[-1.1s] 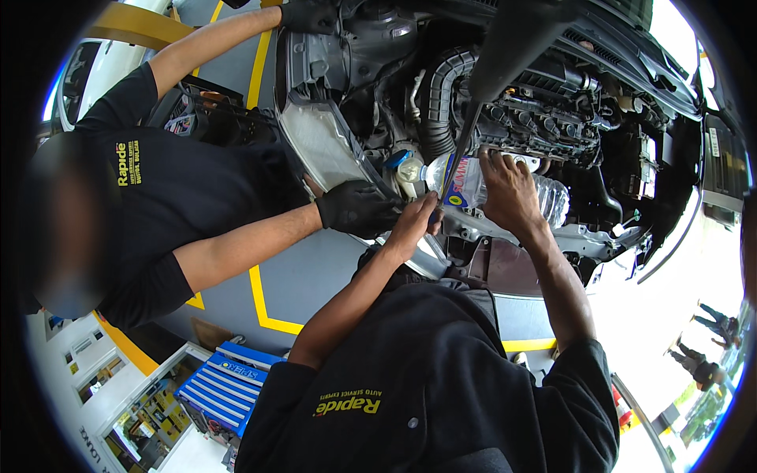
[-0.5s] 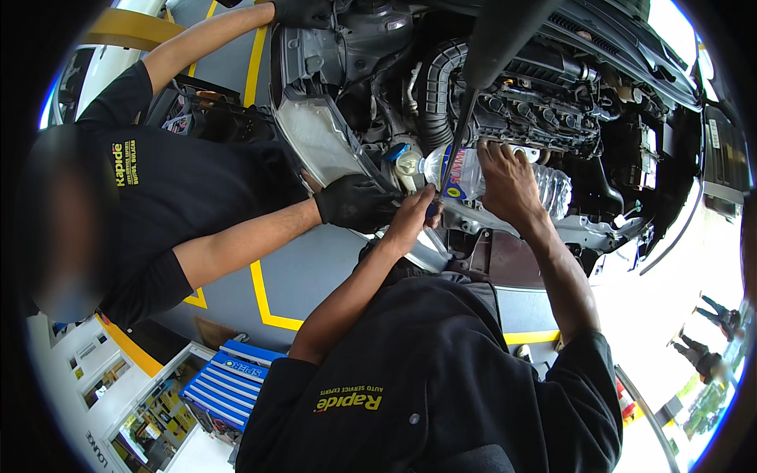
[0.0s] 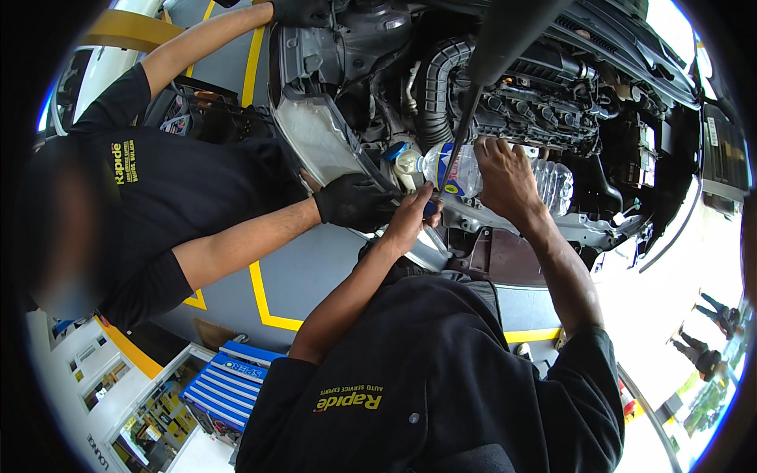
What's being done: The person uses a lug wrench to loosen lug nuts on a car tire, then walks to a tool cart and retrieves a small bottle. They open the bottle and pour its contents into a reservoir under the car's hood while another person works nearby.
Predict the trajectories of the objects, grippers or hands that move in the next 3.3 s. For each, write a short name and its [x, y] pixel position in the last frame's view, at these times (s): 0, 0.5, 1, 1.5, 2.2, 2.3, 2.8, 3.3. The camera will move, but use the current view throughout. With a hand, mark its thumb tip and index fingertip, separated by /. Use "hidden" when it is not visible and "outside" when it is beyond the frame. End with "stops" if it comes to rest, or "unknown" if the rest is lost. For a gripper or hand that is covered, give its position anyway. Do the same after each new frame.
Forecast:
large clear plastic water bottle: [492, 176] [492, 173] [493, 170] [490, 145] [490, 170] [488, 173] [511, 188] [474, 283]
blue reservoir flip lid: [395, 150] [395, 150] [395, 150] [395, 150] [392, 152] [394, 152] [409, 158] [419, 153]
small blue bottle cap: [429, 208] [428, 209] [404, 200] hidden hidden hidden hidden hidden
left hand: [429, 182]/[433, 200] [430, 185]/[435, 202] [418, 183]/[419, 189] [381, 137]/[397, 131] [395, 147]/[397, 143] [397, 147]/[396, 144] [407, 161]/[400, 149] [411, 151]/[404, 140]
right hand: [493, 177]/[483, 149] [493, 176]/[480, 149] [480, 171]/[475, 147] [473, 157]/[457, 127] [487, 169]/[476, 135] [484, 179]/[477, 138] [514, 213]/[548, 174] [457, 308]/[502, 258]

